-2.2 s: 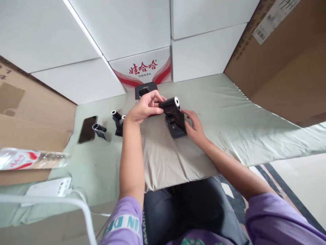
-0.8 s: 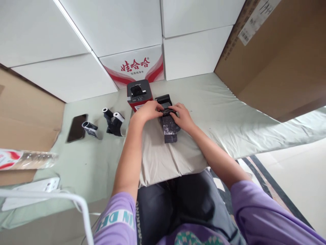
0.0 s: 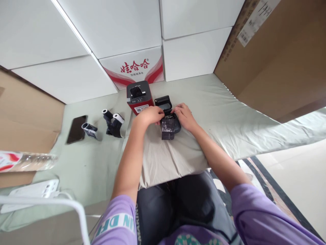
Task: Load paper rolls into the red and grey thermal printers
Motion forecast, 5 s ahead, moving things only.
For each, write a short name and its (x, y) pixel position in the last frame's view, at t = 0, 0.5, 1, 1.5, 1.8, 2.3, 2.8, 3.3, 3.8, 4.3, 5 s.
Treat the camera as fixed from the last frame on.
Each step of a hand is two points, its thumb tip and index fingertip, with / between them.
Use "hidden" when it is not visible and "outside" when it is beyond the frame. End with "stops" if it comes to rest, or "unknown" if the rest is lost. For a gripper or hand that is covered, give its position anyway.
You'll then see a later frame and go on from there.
left hand: (164, 116)/(165, 119) (163, 116)/(168, 112) (155, 108)/(158, 105) (158, 104)/(158, 106) (163, 118)/(163, 112) (163, 121)/(164, 112) (163, 120)/(165, 112) (165, 120)/(165, 111) (166, 120)/(167, 111) (159, 118)/(159, 109) (159, 126)/(163, 122)
right hand: (174, 107)/(170, 114) (181, 101)/(172, 109) (179, 102)/(171, 99) (179, 103)/(171, 101) (172, 113)/(169, 105) (172, 116)/(166, 107) (171, 116)/(167, 107) (172, 114)/(168, 107) (171, 114)/(167, 107) (171, 113)/(168, 106) (176, 106)/(173, 104)

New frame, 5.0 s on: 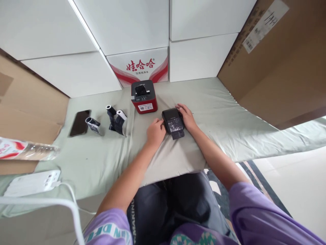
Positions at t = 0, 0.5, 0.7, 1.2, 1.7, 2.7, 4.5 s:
left hand: (161, 125)/(165, 122) (163, 126)/(165, 122) (161, 124)/(164, 121) (159, 121)/(165, 109) (160, 122)/(165, 110) (162, 124)/(169, 114) (163, 123)/(164, 109)
right hand: (179, 107)/(176, 105) (183, 104)/(178, 105) (181, 106)/(178, 105) (179, 115)/(177, 106) (177, 115)/(172, 113) (176, 116)/(172, 113) unknown

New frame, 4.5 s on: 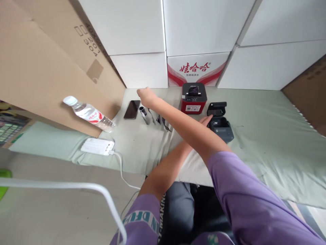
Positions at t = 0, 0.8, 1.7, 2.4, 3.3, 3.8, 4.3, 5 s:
black paper roll with white end: (159, 120) (159, 120) (159, 120) (158, 105) (228, 111) (222, 117) (223, 121) (221, 123)
loosely wound dark paper roll: (145, 114) (145, 114) (136, 117) (140, 117) stops
left hand: (209, 128)/(213, 115) (207, 127)/(213, 115) (207, 128)/(215, 115) (207, 127)/(214, 116) (206, 128)/(213, 117) (209, 126)/(214, 114) (218, 132)/(221, 131) (221, 136)/(223, 135)

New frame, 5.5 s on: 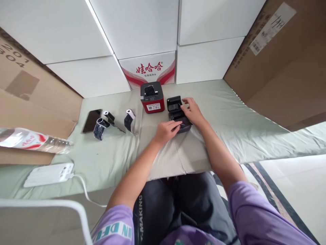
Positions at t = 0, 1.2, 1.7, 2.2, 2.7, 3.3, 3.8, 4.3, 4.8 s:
small grey thermal printer: (179, 118) (180, 122) (180, 121) (180, 108) (181, 102) stops
left hand: (179, 125)/(182, 123) (172, 119)/(176, 116) (168, 119)/(171, 112) (166, 119)/(167, 111) (169, 116)/(167, 119) (163, 113)/(163, 117) (152, 110)/(154, 118) (156, 109)/(156, 120) (153, 111)/(148, 108)
right hand: (180, 107)/(179, 101) (181, 115)/(176, 108) (190, 120)/(188, 111) (175, 117)/(187, 104) (176, 108)/(191, 96) (165, 113)/(165, 117) (166, 112)/(168, 117) (164, 111)/(170, 119) (164, 112)/(167, 117)

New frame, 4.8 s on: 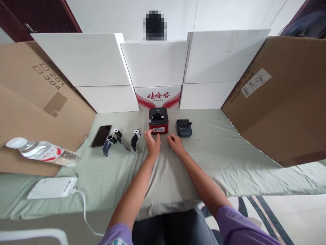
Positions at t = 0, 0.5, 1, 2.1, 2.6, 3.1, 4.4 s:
red and black thermal printer: (158, 120) (158, 120) (159, 124) (160, 130) (161, 131) (163, 132) (169, 143)
white paper roll with black tail: hidden hidden hidden hidden (164, 132) (164, 132) (171, 144)
left hand: (158, 134)/(154, 130) (158, 131)/(151, 121) (150, 128)/(149, 129) (149, 131)/(148, 128) (148, 128)/(150, 128) (147, 131)/(154, 129) (165, 144)/(171, 144)
right hand: (167, 135)/(170, 140) (164, 138)/(167, 126) (162, 137)/(167, 124) (163, 141)/(170, 124) (162, 141)/(170, 124) (164, 147)/(174, 127) (150, 230)/(150, 233)

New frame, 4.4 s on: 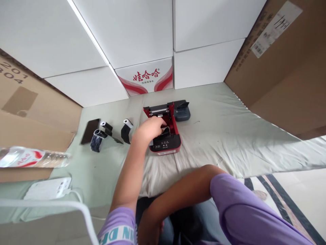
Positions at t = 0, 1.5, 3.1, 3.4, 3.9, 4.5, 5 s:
white paper roll with black tail: (127, 126) (127, 126) (127, 126) (127, 124) (145, 120) (162, 128) (163, 132)
white paper roll with black tail: (163, 131) (161, 127) hidden hidden hidden (120, 122) (120, 122)
left hand: (160, 132)/(167, 131) (158, 132)/(160, 130) unknown
right hand: (153, 219)/(154, 222) outside/(158, 237) outside/(154, 240) outside/(154, 241) outside/(153, 242) stops

